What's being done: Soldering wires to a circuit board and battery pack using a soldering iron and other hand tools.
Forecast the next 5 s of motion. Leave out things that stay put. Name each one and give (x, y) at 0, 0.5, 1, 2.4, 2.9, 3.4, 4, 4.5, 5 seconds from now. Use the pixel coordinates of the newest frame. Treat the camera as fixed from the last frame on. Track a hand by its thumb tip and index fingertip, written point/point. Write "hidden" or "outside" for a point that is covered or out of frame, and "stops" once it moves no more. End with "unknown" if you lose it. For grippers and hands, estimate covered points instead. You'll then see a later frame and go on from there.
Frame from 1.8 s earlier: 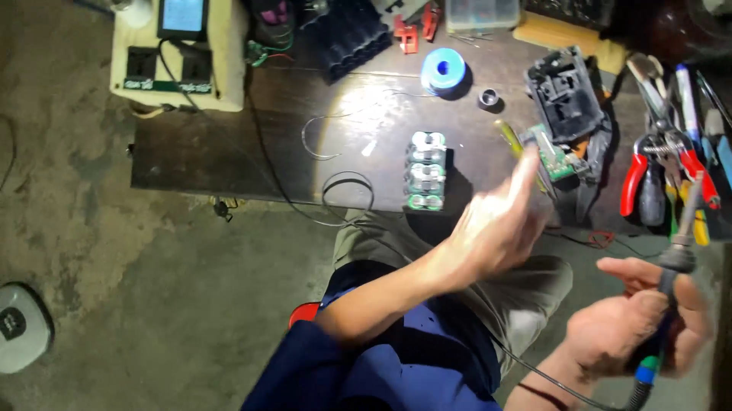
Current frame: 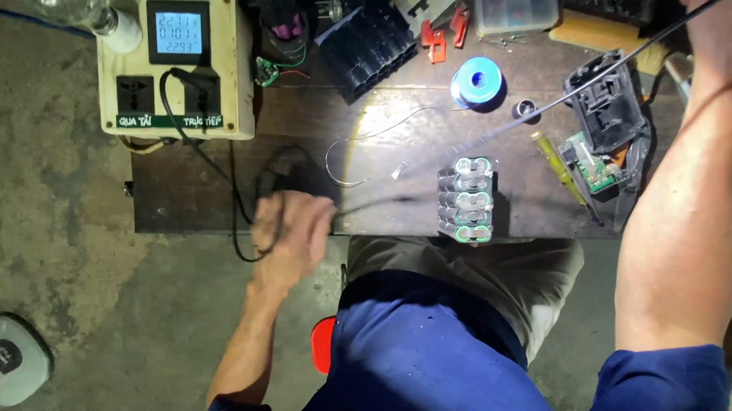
red-handled scissors: (707, 145) (707, 145) (707, 145) (707, 145) (707, 145) outside (633, 309) (635, 331) (630, 337)
small metal strip: (399, 171) (399, 171) hidden hidden (563, 263) (593, 244) (656, 295) (664, 318) (665, 322)
left hand: (325, 206)/(322, 202) (341, 197)/(336, 165) (400, 186)/(406, 179) (477, 303)/(484, 300) (571, 273)/(572, 257) (600, 252)/(595, 249) (675, 299)/(666, 294) (689, 330)/(679, 322) (688, 333)/(676, 326)

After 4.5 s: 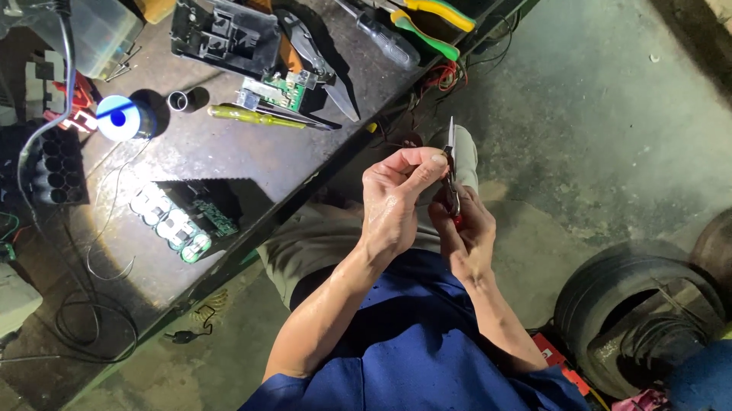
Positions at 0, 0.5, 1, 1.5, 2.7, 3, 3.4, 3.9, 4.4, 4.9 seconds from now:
red-handled scissors: (451, 183) (461, 188) (460, 194) (452, 198) (449, 206) (458, 211) (474, 204) (459, 209) stops
small metal strip: (446, 158) (461, 156) (455, 157) (423, 151) (406, 168) (417, 170) (430, 171) (434, 179) (436, 178) (445, 177)
left hand: (449, 160)/(444, 157) (461, 158)/(457, 158) (452, 156)/(455, 153) (420, 153)/(419, 137) (405, 166)/(381, 160) (414, 165)/(396, 160) (429, 179)/(427, 158) (432, 186)/(426, 162) (432, 185)/(428, 163) (441, 185)/(436, 163)
right hand: (435, 205)/(434, 209) (445, 204)/(443, 216) (448, 213)/(441, 215) (443, 217)/(446, 227) (441, 226)/(449, 245) (447, 224)/(451, 246) (462, 224)/(460, 235) (448, 226)/(447, 236) stops

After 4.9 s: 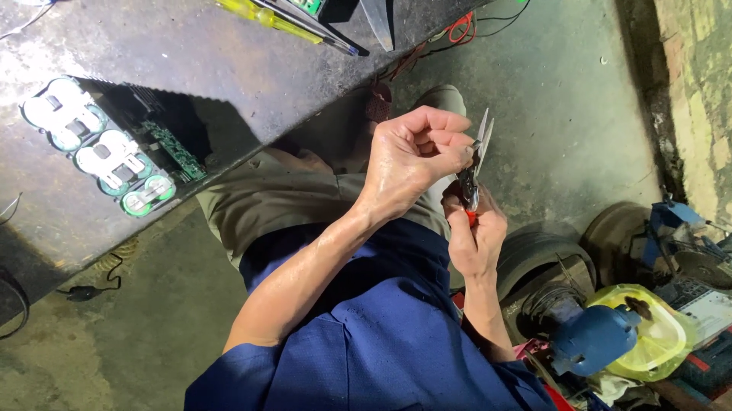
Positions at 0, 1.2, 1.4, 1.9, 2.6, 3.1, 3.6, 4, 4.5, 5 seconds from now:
red-handled scissors: (471, 180) (470, 187) (467, 189) (522, 157) (507, 156) (455, 184) (457, 184) (456, 183) (453, 183) (478, 179)
small metal strip: (475, 145) (477, 161) (473, 155) (465, 162) (464, 148) (463, 139) (472, 141) (468, 140) (462, 143) (466, 147)
left hand: (470, 154)/(466, 126) (470, 165)/(475, 148) (468, 160)/(471, 147) (459, 189)/(474, 186) (442, 186)/(441, 189) (465, 149)/(461, 146) (472, 149)/(468, 146) (467, 149)/(465, 143) (459, 152)/(461, 145) (459, 158)/(459, 154)
right hand: (452, 198)/(445, 209) (452, 199)/(446, 206) (448, 202)/(441, 205) (467, 171)/(482, 155) (456, 176)/(463, 171) (436, 193)/(430, 189) (436, 191)/(432, 188) (436, 189)/(434, 185) (436, 188)/(431, 192) (457, 191)/(467, 204)

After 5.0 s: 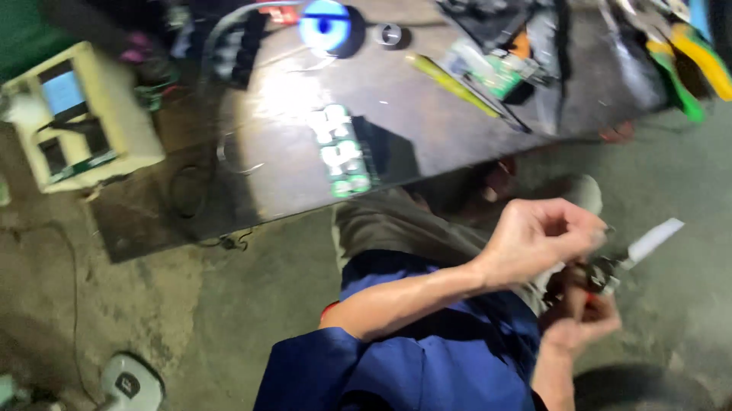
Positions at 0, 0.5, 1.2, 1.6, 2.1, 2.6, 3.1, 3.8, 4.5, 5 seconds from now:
red-handled scissors: (604, 272) (540, 217) (577, 17) (562, 20) stops
small metal strip: (606, 232) (413, 253) (370, 244) (375, 237) (389, 240) (392, 250) (426, 235) (427, 219) (399, 146) (393, 178)
battery pack with circuit board: (341, 152) (341, 152) (341, 152) (341, 152) (341, 152) (341, 152) (341, 152) (327, 164) (328, 151) (330, 132)
left hand: (596, 240)/(596, 237) (410, 259)/(409, 259) (365, 248)/(370, 240) (373, 254)/(374, 243) (385, 245)/(385, 235) (393, 254)/(390, 249) (372, 224)/(304, 129) (337, 216)/(296, 121) (331, 190)/(297, 129) (310, 148)/(293, 83)
right hand: (575, 276)/(582, 294) (513, 220)/(540, 195) (551, 48)/(603, 23) (547, 86)/(565, 76) (390, 244)/(394, 234) (394, 244)/(395, 249) (442, 231)/(437, 238) (444, 213)/(442, 221) (412, 141)/(409, 143) (403, 177)/(405, 180)

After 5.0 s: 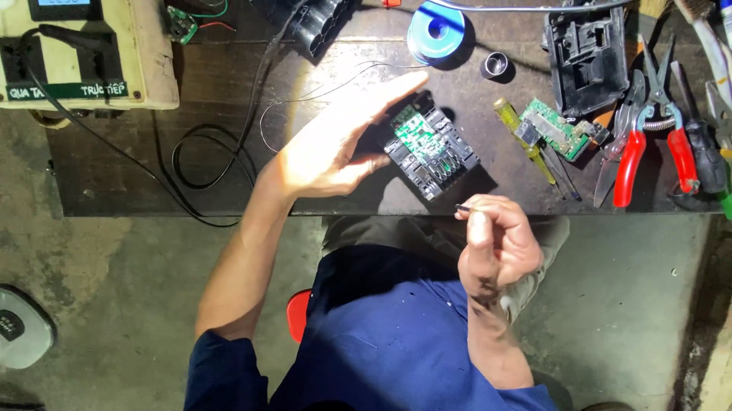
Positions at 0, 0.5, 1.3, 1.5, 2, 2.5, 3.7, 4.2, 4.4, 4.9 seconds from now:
blue-handled soldering iron: hidden hidden hidden hidden hidden hidden outside (615, 136) (590, 198) (542, 316)
small metal strip: (463, 208) (432, 231) (416, 238) (416, 237) (423, 226) (434, 190) hidden hidden hidden hidden
strand of solder wire: (261, 121) (261, 121) (261, 121) (261, 121) (261, 121) (261, 121) (261, 121) (261, 121) (261, 121) (277, 116)
left hand: (393, 154)/(413, 84) (423, 236)/(429, 223) (411, 232)/(410, 235) (412, 231)/(412, 233) (418, 219)/(420, 223) (417, 208)/(421, 202) (366, 169)/(338, 142) (282, 164)/(275, 156) (229, 159)/(215, 142) (294, 159)/(288, 166)
right hand: (478, 212)/(474, 213) (442, 228)/(441, 229) (422, 238)/(420, 251) (421, 237)/(419, 248) (428, 227)/(425, 238) (446, 197)/(434, 209) (665, 13)/outside unknown

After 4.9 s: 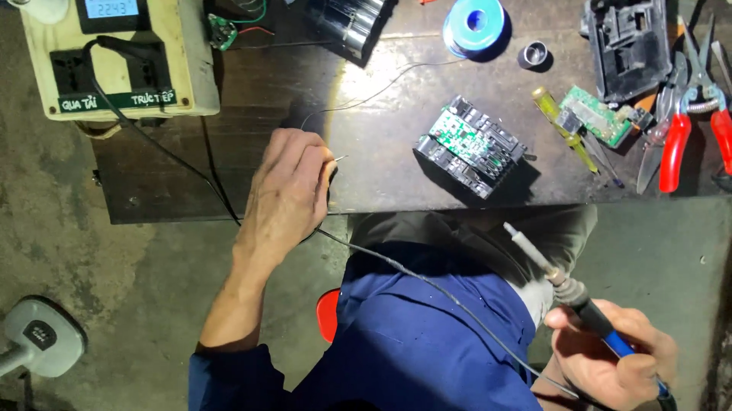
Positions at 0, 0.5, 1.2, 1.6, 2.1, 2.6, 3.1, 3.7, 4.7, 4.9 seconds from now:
blue-handled soldering iron: (583, 308) (565, 289) (539, 262) (542, 259) (538, 257) (531, 255) (532, 255) (539, 256) (533, 253) (532, 253)
strand of solder wire: (311, 119) (410, 201) (458, 196) (466, 195) (470, 193) (470, 191) (470, 189) (465, 191) stops
left hand: (330, 160)/(324, 167) (402, 212)/(408, 201) (451, 202)/(451, 198) (462, 201)/(459, 202) (456, 200)/(463, 204) (458, 198)/(464, 201) (452, 203)/(469, 199) (454, 207)/(469, 205) (440, 207)/(459, 215) (440, 208)/(459, 216)
right hand: (631, 336)/(612, 319) (604, 334)/(592, 301) (568, 291)/(566, 278) (568, 286)/(561, 273) (561, 283)/(555, 274) (549, 285)/(549, 274) (547, 280)/(548, 272) (556, 291)/(555, 275) (551, 281)/(549, 272) (548, 279)/(548, 271)

